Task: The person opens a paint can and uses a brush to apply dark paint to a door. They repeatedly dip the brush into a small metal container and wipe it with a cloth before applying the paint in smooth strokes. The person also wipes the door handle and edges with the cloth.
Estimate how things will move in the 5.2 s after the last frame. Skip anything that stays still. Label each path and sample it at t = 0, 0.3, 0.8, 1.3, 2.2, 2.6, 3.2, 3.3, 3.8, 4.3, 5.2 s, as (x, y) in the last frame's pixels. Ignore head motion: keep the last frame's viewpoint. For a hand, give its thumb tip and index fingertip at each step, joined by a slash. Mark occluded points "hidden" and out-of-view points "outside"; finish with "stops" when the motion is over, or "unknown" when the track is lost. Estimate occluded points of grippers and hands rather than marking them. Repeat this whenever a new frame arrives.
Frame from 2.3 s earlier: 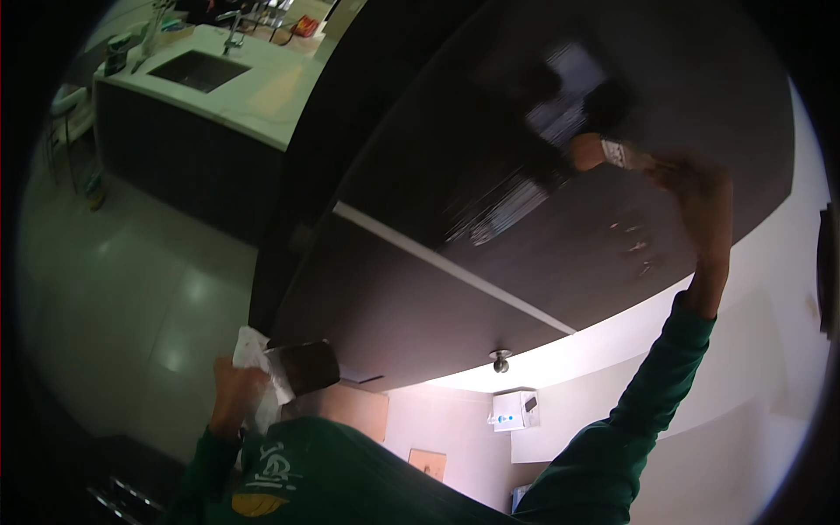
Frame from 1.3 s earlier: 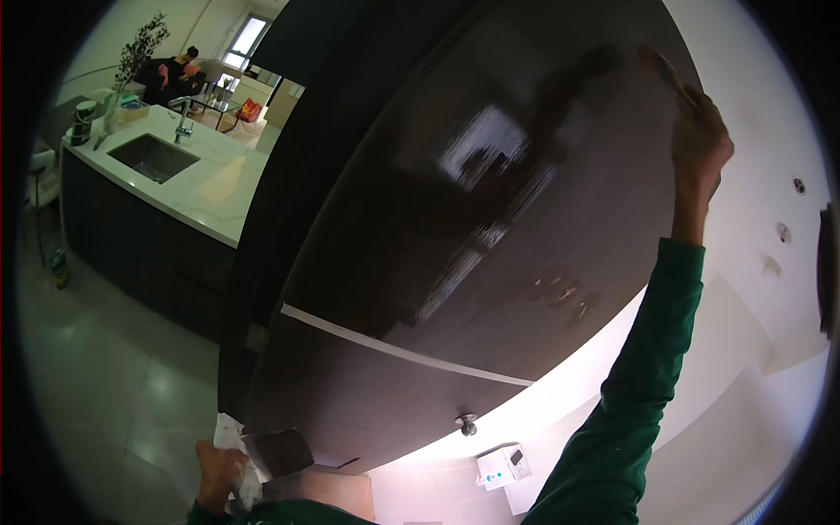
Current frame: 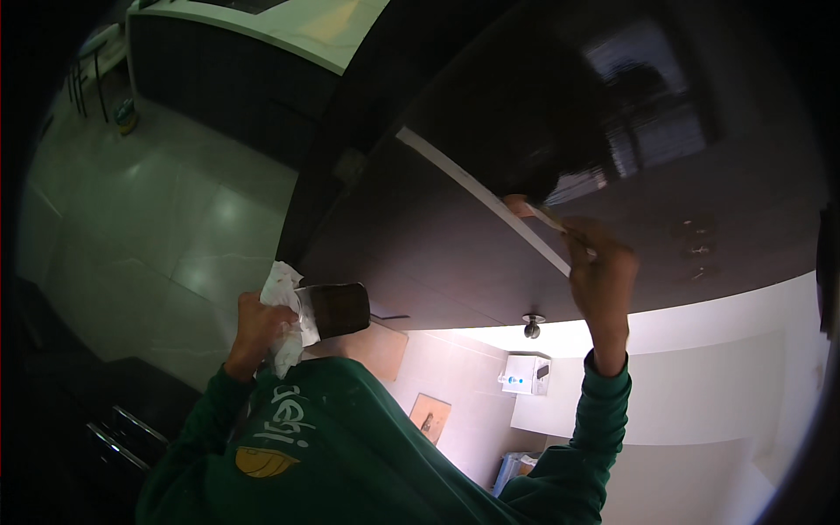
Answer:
wooden paintbrush with orange bristles: (543, 218) (546, 222) (616, 284) (505, 283) (510, 259) (553, 248) (793, 146) hidden hidden hidden hidden
small rectangular metal paint container: (333, 311) (334, 311) (333, 310) (334, 312) (328, 314) (330, 311) (332, 308) (334, 310) (316, 286) (311, 274) (313, 270)
white cloth: (283, 315) (284, 315) (281, 316) (279, 314) (274, 312) (278, 308) (284, 303) (288, 304) (267, 271) (258, 262) (265, 259)
left hand: (291, 314)/(290, 308) (292, 316)/(291, 311) (288, 316)/(287, 309) (287, 310)/(287, 305) (282, 311)/(279, 305) (284, 312)/(283, 308) (289, 311)/(283, 306) (297, 307)/(292, 302) (268, 286)/(267, 291) (266, 273)/(269, 281) (270, 268)/(268, 277)
right hand: (577, 238)/(573, 226) (583, 246)/(574, 238) (619, 329)/(617, 314) (516, 317)/(512, 297) (526, 302)/(530, 278) (580, 267)/(574, 257) unknown

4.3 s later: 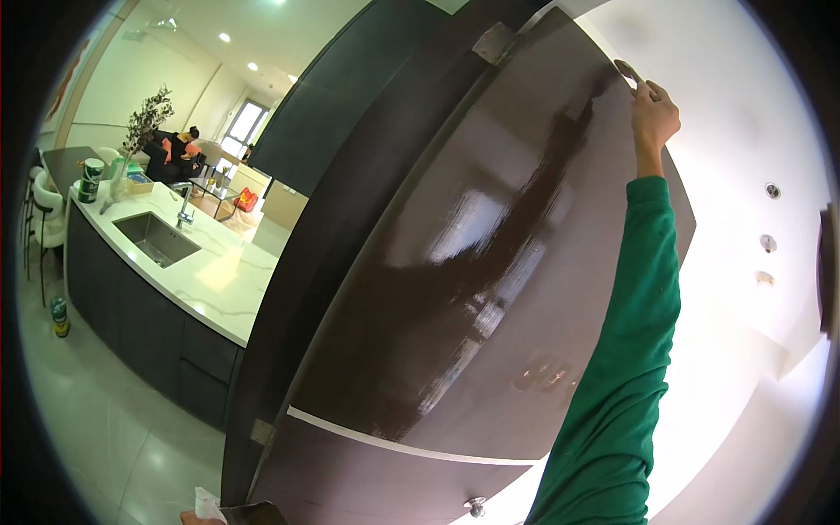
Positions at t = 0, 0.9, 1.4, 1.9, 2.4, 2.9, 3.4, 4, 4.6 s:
wooden paintbrush with orange bristles: (635, 77) (610, 65) (573, 160) (618, 77) (579, 157) (529, 293) (585, 132) (497, 302) (391, 515)
small rectangular metal paint container: (256, 516) (258, 514) (252, 516) (250, 521) outside outside outside outside outside
white cloth: (207, 504) (212, 503) (206, 505) (206, 511) (211, 524) outside outside outside outside
left hand: (217, 514)/(221, 520) (219, 511)/(220, 519) (214, 516)/(205, 512) (206, 520)/(203, 518) outside outside outside outside outside
right hand: (645, 84)/(646, 84) (627, 67)/(623, 68) (613, 134)/(609, 143) (642, 70)/(637, 73) (609, 162)/(602, 160) (580, 280)/(572, 279) (616, 115)/(613, 124) (510, 327)/(517, 322) (428, 515)/(426, 514)

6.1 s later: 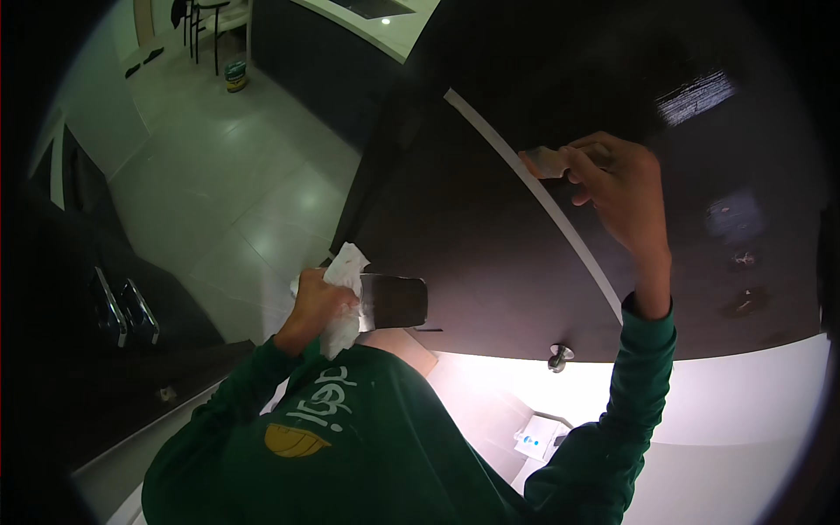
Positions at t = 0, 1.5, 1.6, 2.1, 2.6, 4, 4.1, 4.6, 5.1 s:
wooden paintbrush with orange bristles: (558, 161) (663, 135) (733, 104) (565, 255) (426, 307) (430, 306) (431, 301) (429, 290) (450, 325)
small rectangular metal paint container: (392, 301) (383, 279) (384, 277) (398, 282) (424, 297) (397, 268) (396, 262) (398, 263) (389, 284)
white cloth: (343, 297) (335, 262) (337, 261) (349, 260) (371, 282) (338, 260) (335, 256) (338, 256) (342, 280)
left hand: (351, 299)/(349, 290) (341, 265)/(338, 262) (343, 262)/(340, 262) (357, 265)/(352, 264) (384, 291)/(385, 279) (351, 259)/(358, 243) (348, 253)/(355, 236) (352, 253)/(356, 237) (352, 281)/(350, 279)
right hand: (571, 149)/(569, 153) (695, 141)/(688, 141) (778, 122)/(764, 114) (611, 279)/(610, 269) (439, 311)/(438, 303) (450, 319)/(443, 306) (454, 319)/(445, 303) (449, 308)/(444, 301) (484, 339)/(469, 335)

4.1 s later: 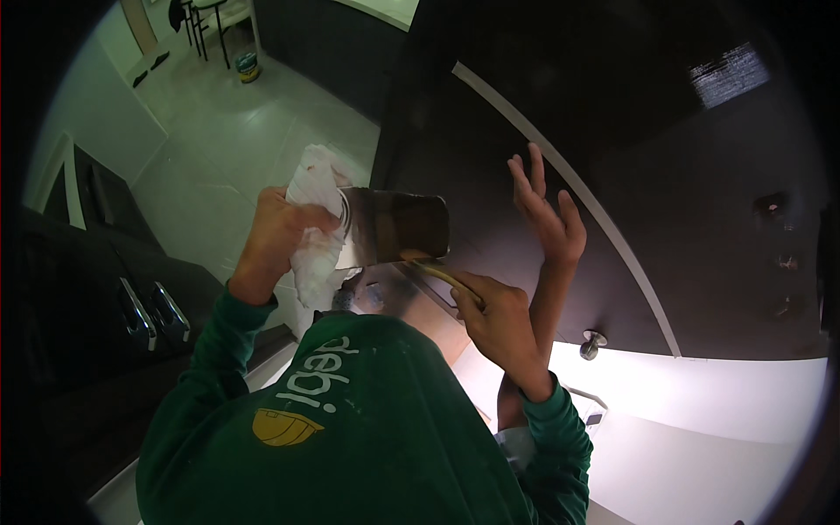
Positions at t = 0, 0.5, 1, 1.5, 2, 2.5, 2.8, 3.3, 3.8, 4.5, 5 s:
wooden paintbrush with orange bristles: (433, 270) (435, 257) (468, 298) (478, 329) (477, 329) (467, 325) (447, 319) (486, 316) (541, 342) (555, 366) (566, 374)
small rectangular metal paint container: (394, 227) (399, 228) (397, 252) (403, 302) (412, 312) (402, 306) stops
white cloth: (316, 223) (323, 223) (342, 251) (377, 303) (399, 305) (388, 292) (369, 287) (388, 204) (487, 188) (492, 187) (485, 188)
dark brown door: (637, 181) (637, 181) (637, 181) (637, 181) (637, 181) (637, 181) (637, 181) (637, 181) (637, 181) (638, 231) (637, 235)
left hand: (330, 219)/(340, 199) (337, 218)/(344, 200) (352, 251)/(350, 250) (384, 304)/(383, 299) (400, 310)/(401, 307) (386, 297)/(386, 295) (375, 288)/(372, 286) (379, 186)/(376, 174) (502, 195)/(493, 168) (499, 186)/(496, 162) (491, 177)/(485, 153)
right hand: (461, 291)/(451, 272) (458, 278)/(454, 270) (506, 315)/(489, 309) (497, 338)/(486, 340) (485, 329)/(474, 330) (475, 323)/(465, 323) (463, 318)/(456, 323) (503, 320)/(493, 323) (547, 359)/(539, 359) (560, 385)/(552, 384) (571, 388)/(565, 385)

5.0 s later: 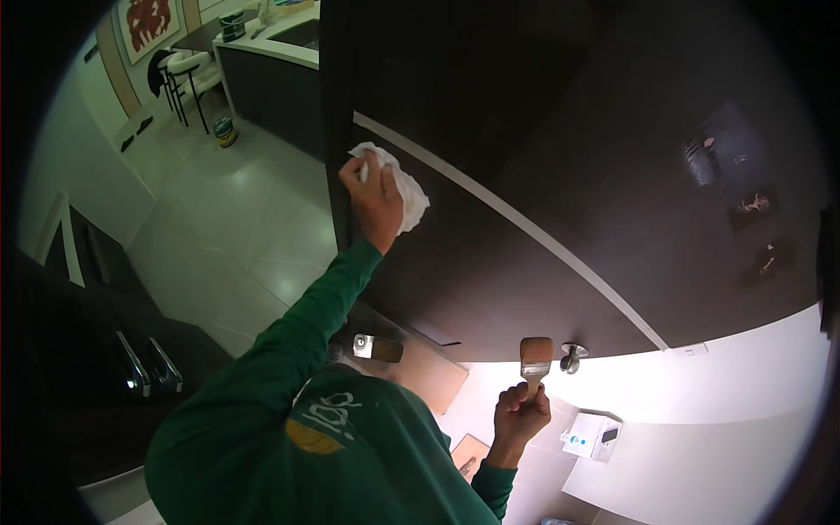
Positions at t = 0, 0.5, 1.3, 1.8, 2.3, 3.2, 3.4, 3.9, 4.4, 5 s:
wooden paintbrush with orange bristles: (534, 371) (503, 368) (724, 222) hidden hidden hidden hidden hidden (659, 115) (714, 37)
white cloth: (395, 188) (379, 304) (362, 315) (333, 310) (329, 299) (326, 280) (329, 289) (325, 303) (323, 309) (328, 309)
dark brown door: (564, 197) (560, 210) (563, 192) (582, 183) (588, 181) (594, 174) (594, 180) (583, 187) (574, 197) (580, 190)
left hand: (399, 176)/(389, 156) (390, 282)/(396, 271) (378, 301)/(377, 288) (340, 293)/(340, 284) (334, 283)/(332, 271) (322, 278)/(325, 270) (324, 283)/(324, 277) (323, 284)/(323, 276) (326, 293)/(324, 284) (328, 291)/(329, 282)
right hand: (543, 387)/(535, 383) (521, 389)/(511, 383) (767, 318)/(763, 298) unknown

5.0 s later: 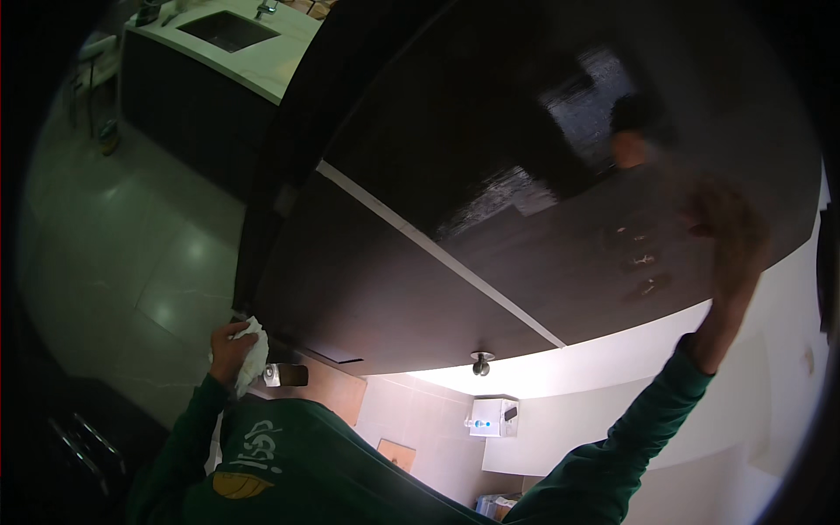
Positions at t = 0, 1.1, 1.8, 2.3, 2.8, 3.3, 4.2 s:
wooden paintbrush with orange bristles: (659, 167) (504, 247) (470, 260) (667, 193) (626, 169) hidden (765, 87)
white cloth: (251, 354) (242, 367) (248, 360) (251, 357) (250, 347) (248, 340) (234, 346)
left hand: (248, 336)/(245, 325) (245, 349)/(242, 340) (251, 341)/(247, 331) (254, 339)/(252, 330) (255, 330)/(252, 320) (243, 331)/(242, 330) (233, 326)/(229, 317)
right hand: (714, 190)/(704, 172) (540, 277)/(528, 258) (519, 283)/(503, 264) (698, 259)/(704, 230) (679, 189)/(664, 200) unknown

